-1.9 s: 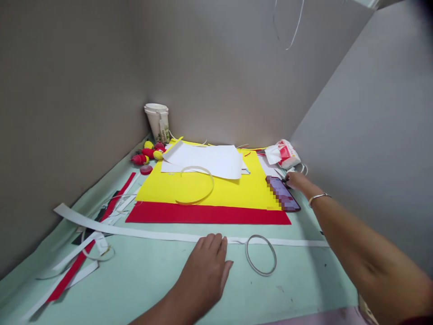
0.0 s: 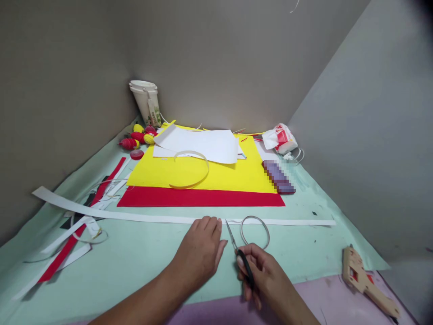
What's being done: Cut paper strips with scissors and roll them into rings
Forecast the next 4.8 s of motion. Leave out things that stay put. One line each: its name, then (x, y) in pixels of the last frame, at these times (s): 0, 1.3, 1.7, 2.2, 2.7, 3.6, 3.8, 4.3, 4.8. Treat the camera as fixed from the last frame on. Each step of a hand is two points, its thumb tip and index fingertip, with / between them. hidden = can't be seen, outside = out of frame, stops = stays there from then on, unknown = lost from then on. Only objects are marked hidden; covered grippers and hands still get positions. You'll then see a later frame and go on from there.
black-handled scissors: (239, 254) (252, 301) stops
thin white tape roll: (255, 233) (255, 233) (246, 231) (246, 239) (258, 228) (243, 227) (240, 235) (232, 247) (236, 248)
left hand: (223, 239)/(224, 223) (222, 239)/(227, 224) (222, 239)/(227, 224) (223, 239)/(228, 223) (222, 239)/(229, 222) (222, 251)/(218, 231) (216, 242)/(220, 231) (215, 221)/(211, 240) (211, 224)/(206, 234)
right hand: (237, 253)/(235, 260) (268, 297)/(252, 291) (246, 221)/(237, 216) (247, 219)/(240, 220) (251, 210)/(248, 213) (240, 212)/(239, 214) (238, 216)/(237, 217) (234, 228)/(233, 226) (233, 228)/(231, 230)

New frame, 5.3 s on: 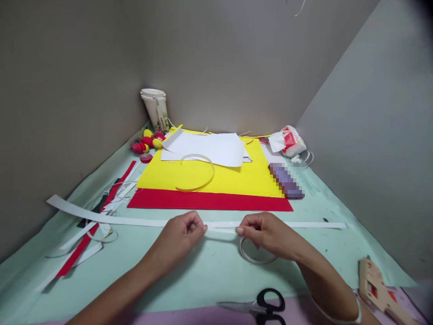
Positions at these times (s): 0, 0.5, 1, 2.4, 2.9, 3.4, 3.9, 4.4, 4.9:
thin white tape roll: (258, 245) (252, 245) (250, 246) stops
left hand: (207, 225)/(201, 236) (202, 224)/(197, 233) (199, 225)/(197, 233) (199, 225)/(198, 232) (199, 224)/(196, 227) (205, 232)/(212, 227) (207, 245)/(220, 228) (212, 253)/(219, 230) (210, 247)/(222, 227)
right hand: (238, 231)/(242, 241) (232, 224)/(238, 232) stops

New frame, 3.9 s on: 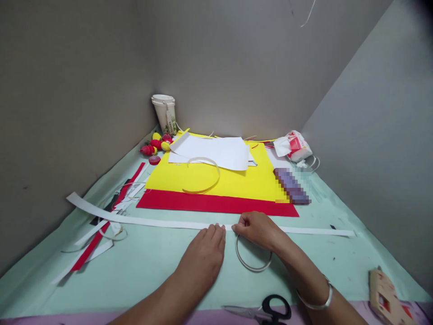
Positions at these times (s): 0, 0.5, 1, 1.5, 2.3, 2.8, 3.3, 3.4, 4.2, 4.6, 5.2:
black-handled scissors: (262, 312) (262, 312) (262, 312) (262, 312) (262, 312) (269, 296) (280, 274) (267, 270) (247, 257) (244, 256) (248, 258)
thin white tape roll: (254, 251) (254, 251) (254, 250) (253, 250) (224, 247) (224, 243) (221, 236) (220, 236) (219, 236) (217, 236) (212, 234)
long white paper strip: (200, 226) (200, 226) (200, 226) (201, 232) (190, 234) (192, 230) (189, 231) stops
left hand: (213, 247)/(225, 231) (218, 255)/(225, 233) (216, 249)/(228, 230) (225, 241)/(232, 231) (233, 227)/(235, 228) (232, 223)/(233, 224) (228, 217)/(231, 220) (228, 217)/(231, 221) (228, 217)/(229, 222) (229, 219)/(228, 225) (227, 216)/(225, 224)
right hand: (236, 227)/(243, 233) (238, 227)/(243, 232) (239, 227)/(244, 232) (239, 223)/(241, 229) (256, 276)/(254, 273) unknown

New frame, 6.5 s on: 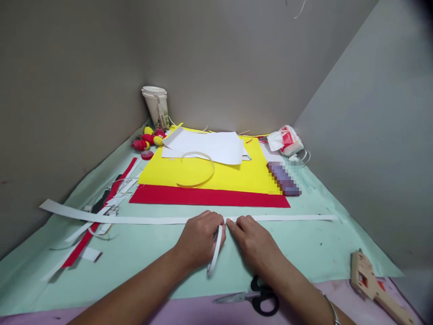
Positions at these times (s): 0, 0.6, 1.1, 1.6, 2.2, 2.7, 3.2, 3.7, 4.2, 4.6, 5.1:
thin white tape roll: (216, 248) (219, 261) (219, 260) (219, 260) (217, 235) (221, 259) stops
long white paper strip: (189, 220) (196, 217) (204, 217) (196, 217) (183, 220) (201, 207) (199, 207) (198, 206) stops
left hand: (222, 225)/(222, 232) (218, 236)/(223, 233) (211, 239)/(219, 234) (217, 235)/(226, 231) (210, 220)/(213, 226) (221, 229)/(230, 232) (214, 209)/(216, 211) (210, 208)/(208, 205) (210, 210)/(206, 206) (210, 210)/(205, 206) (209, 205)/(209, 208)
right hand: (239, 233)/(228, 222) (237, 229)/(229, 221) (237, 229)/(226, 222) (238, 229)/(227, 224) (223, 221)/(221, 219) (224, 208)/(220, 207) (221, 210)/(217, 206) (218, 213)/(214, 209) (217, 214)/(213, 210) (217, 214)/(213, 212) (219, 211)/(216, 208)

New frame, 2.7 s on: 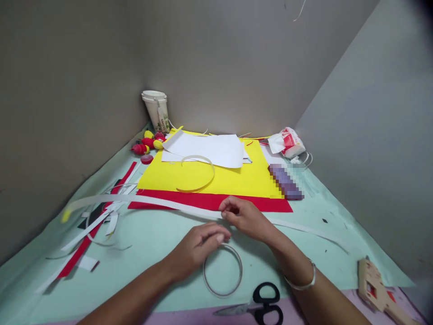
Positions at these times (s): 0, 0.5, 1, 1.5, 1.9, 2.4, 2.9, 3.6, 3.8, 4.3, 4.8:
left hand: (222, 237)/(231, 240) (215, 215)/(217, 218) (211, 214)/(208, 211) (211, 216)/(206, 212) (211, 216)/(206, 212) (209, 211)/(210, 214) (214, 215)/(214, 223) (217, 220)/(217, 223) (216, 219)/(216, 221) (216, 219)/(219, 220) (211, 211)/(216, 220)
right hand: (225, 214)/(221, 213) (222, 216)/(218, 212) (219, 219)/(215, 216) (218, 221)/(214, 216) (218, 221)/(214, 218) (220, 217)/(217, 214) (220, 217)/(217, 213) (220, 213)/(217, 218) (220, 213)/(216, 218) (218, 215)/(214, 218) (215, 220)/(210, 217)

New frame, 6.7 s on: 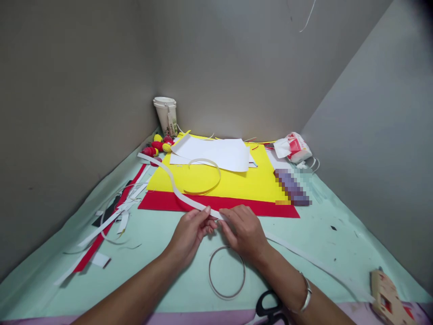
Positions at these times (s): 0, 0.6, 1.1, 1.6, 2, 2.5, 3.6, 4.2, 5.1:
right hand: (223, 222)/(220, 214) (223, 222)/(220, 215) (224, 222)/(219, 216) (223, 222)/(220, 214) (224, 221)/(221, 214) (225, 219)/(224, 211) (229, 213)/(231, 221) (230, 213)/(231, 222) (232, 215)/(231, 221)

